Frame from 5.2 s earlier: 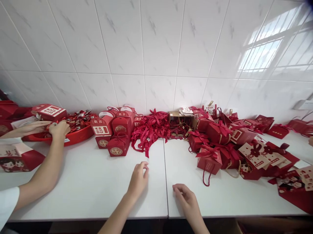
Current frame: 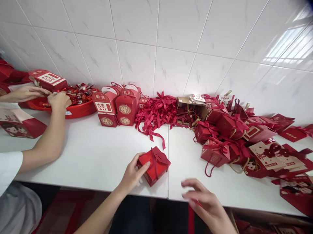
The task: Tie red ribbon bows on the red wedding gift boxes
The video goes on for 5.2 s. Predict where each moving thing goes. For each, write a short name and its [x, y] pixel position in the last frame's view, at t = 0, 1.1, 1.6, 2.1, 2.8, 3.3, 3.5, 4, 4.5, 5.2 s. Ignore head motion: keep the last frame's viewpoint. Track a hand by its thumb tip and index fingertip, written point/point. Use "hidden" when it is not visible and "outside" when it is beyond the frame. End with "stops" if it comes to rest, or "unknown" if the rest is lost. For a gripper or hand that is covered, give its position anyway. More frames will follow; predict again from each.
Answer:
small red gift box with cord handles: [154, 166] [162, 176] [164, 177] [164, 177] [165, 177] [162, 178] [161, 176] [159, 182] [162, 180] [162, 181]
red satin ribbon: hidden [201, 210] [189, 187] [188, 183] [182, 179] [178, 175] [197, 183] [163, 181] [165, 177] [160, 175]
left hand: [148, 161]/[148, 155] [156, 175]/[166, 163] [165, 168]/[171, 165] [167, 168]/[172, 168] [164, 162]/[165, 168] [158, 171]/[158, 166] [152, 173]/[152, 171] [145, 168]/[146, 168] [147, 163]/[150, 164] [150, 167]/[148, 163]

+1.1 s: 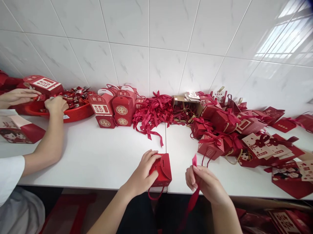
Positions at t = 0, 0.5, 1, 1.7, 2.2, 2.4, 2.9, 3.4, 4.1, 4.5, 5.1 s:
red satin ribbon: [194, 195] [184, 178] [183, 174] [178, 171] [171, 165] [186, 168] [160, 174] [162, 170] [157, 168] [157, 163] [166, 166]
left hand: [154, 170]/[163, 158] [162, 163]/[168, 160] [164, 162]/[169, 162] [161, 157]/[162, 162] [155, 165]/[155, 160] [150, 167]/[150, 166] [143, 163]/[144, 164] [145, 158]/[148, 159] [147, 162]/[146, 158] [145, 157]/[142, 165] [154, 160]/[152, 160]
right hand: [193, 167]/[193, 185] [175, 171]/[186, 183] [175, 168]/[186, 177] [173, 166]/[178, 178] [177, 149]/[174, 152] [243, 160]/[231, 166] [153, 159]/[160, 167] [157, 162]/[161, 167] [156, 159]/[160, 165] [162, 156]/[161, 157] [173, 171]/[174, 171]

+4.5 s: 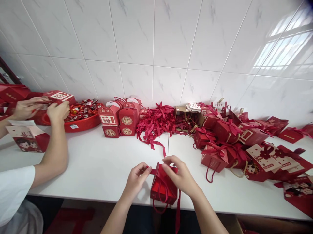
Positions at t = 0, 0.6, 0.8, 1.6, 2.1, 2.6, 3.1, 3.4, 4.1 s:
red satin ribbon: [160, 174] [170, 177] stops
left hand: [149, 167]/[146, 175] [158, 170]/[156, 171] [157, 172]/[152, 175] [158, 170]/[146, 178] [159, 173]/[152, 182] [154, 172]/[153, 173] [145, 174]/[144, 173] [152, 195]/[155, 200] [139, 175]/[142, 169]
right hand: [166, 167]/[165, 168] [177, 183]/[178, 183] [181, 182]/[180, 178] [179, 174]/[179, 180] [181, 171]/[182, 175] [188, 178]/[193, 189] [192, 176]/[191, 177] [181, 192]/[184, 208] [199, 180]/[200, 180]

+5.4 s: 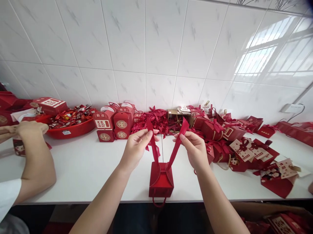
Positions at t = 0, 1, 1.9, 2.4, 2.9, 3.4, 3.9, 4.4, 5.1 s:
red satin ribbon: [162, 166] [162, 151] [161, 171] [161, 171] [163, 171] [163, 171] [164, 171] [167, 168] [164, 169]
left hand: [154, 133]/[158, 133] [158, 146]/[161, 141] [149, 171]/[147, 166] [157, 172]/[153, 166] [157, 173]/[152, 176] [152, 169]/[145, 179] [156, 170]/[156, 168] [160, 165]/[161, 158] [156, 167]/[152, 170]
right hand: [181, 136]/[179, 136] [174, 151]/[165, 149] [180, 175]/[180, 163] [163, 181]/[162, 170] [175, 168]/[174, 176] [175, 170]/[179, 178] [180, 172]/[181, 179] [175, 171]/[173, 171] [167, 167]/[164, 172]

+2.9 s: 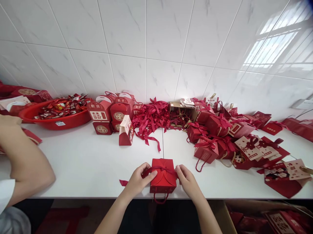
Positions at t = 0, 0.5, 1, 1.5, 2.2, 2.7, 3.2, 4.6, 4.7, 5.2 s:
small red gift box with cord handles: [163, 175] [163, 178] [163, 178] [163, 178] [163, 178] [163, 178] [163, 178] [162, 180] [161, 179] [157, 181]
left hand: [156, 171]/[151, 174] [151, 167]/[143, 177] [155, 170]/[156, 167] [160, 163]/[162, 157] [156, 165]/[151, 168] [159, 162]/[163, 169] [165, 151]/[164, 153] [158, 167]/[158, 169] [159, 165]/[158, 165] [155, 167]/[159, 168]
right hand: [176, 167]/[175, 174] [177, 169]/[180, 178] [182, 172]/[183, 180] [177, 171]/[174, 171] [167, 166]/[164, 171] [164, 166]/[160, 169] [165, 162]/[162, 173] [164, 169]/[160, 174] [165, 168]/[160, 174] [169, 169]/[163, 166]

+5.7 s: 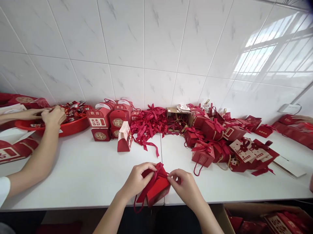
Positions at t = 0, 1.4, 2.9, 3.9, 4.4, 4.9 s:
red satin ribbon: [159, 173] [155, 180] [159, 181] [159, 181] [159, 179] [162, 180]
left hand: [152, 172]/[158, 173] [149, 166]/[154, 169] [154, 171]/[160, 172] [159, 177]/[155, 177] [162, 177]/[164, 180] [162, 177]/[150, 183]
right hand: [169, 179]/[168, 182] [163, 184]/[149, 185] [171, 181]/[156, 189] [167, 181]/[155, 188] [167, 181]/[158, 191] [169, 173]/[172, 173]

